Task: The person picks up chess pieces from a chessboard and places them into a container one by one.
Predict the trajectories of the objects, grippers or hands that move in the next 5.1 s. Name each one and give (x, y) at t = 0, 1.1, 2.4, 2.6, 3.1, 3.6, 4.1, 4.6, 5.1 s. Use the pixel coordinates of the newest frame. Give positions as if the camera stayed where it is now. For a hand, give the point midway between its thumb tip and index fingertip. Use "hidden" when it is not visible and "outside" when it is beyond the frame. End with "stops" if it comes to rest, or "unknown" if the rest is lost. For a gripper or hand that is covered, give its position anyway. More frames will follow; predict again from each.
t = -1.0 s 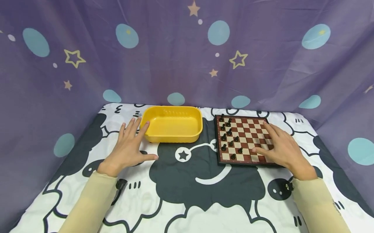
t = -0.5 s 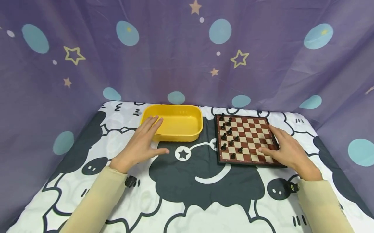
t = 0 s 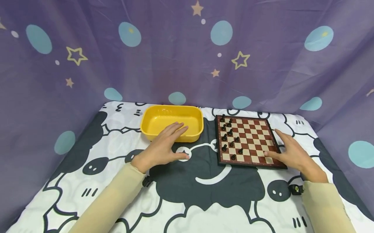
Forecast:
left hand: (184, 143) (206, 148) (226, 156) (227, 156) (231, 157) stops
right hand: (267, 141) (271, 147) stops

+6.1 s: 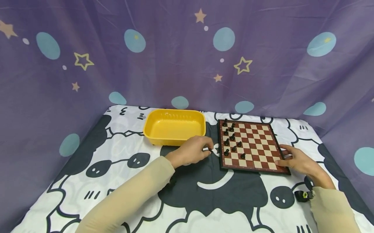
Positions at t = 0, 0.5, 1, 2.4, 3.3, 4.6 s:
black chess pawn: (210, 150) (202, 142) (197, 129) (193, 124) stops
left hand: (208, 151) (199, 142) (193, 130) (190, 124) (187, 124) (187, 129)

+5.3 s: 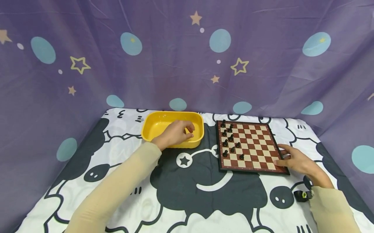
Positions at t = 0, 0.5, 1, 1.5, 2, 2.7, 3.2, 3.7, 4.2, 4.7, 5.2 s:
left hand: (190, 134) (196, 136) (207, 143) (217, 148) (222, 153) stops

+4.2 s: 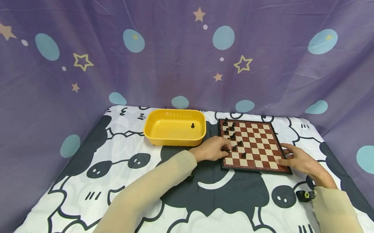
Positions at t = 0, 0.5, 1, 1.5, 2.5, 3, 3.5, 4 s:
black chess rook: (228, 151) (228, 151) (225, 150) (220, 148) (206, 138) (196, 132) (188, 126) (185, 125)
left hand: (226, 153) (226, 153) (224, 151) (217, 149) (203, 140) (193, 132) (185, 128) (182, 125)

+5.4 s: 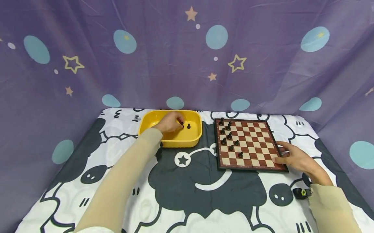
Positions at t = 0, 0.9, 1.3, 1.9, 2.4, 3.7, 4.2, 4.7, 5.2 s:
left hand: (178, 125) (178, 126) (178, 125) (175, 126) (176, 129) (195, 135) (202, 138) (211, 142) (224, 148)

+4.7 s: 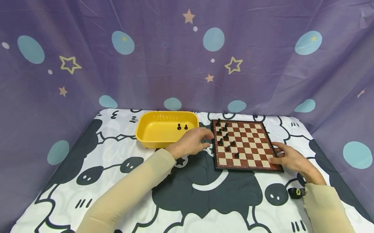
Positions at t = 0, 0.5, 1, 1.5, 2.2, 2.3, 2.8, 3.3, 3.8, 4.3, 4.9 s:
black chess pawn: (237, 156) (237, 156) (237, 156) (237, 156) (237, 155) (237, 155) (237, 154) (237, 153) (229, 149) (211, 147) (193, 139)
left hand: (208, 142) (220, 149) (229, 152) (233, 154) (235, 155) (235, 155) (236, 155) (235, 154) (227, 150) (209, 147) (190, 140)

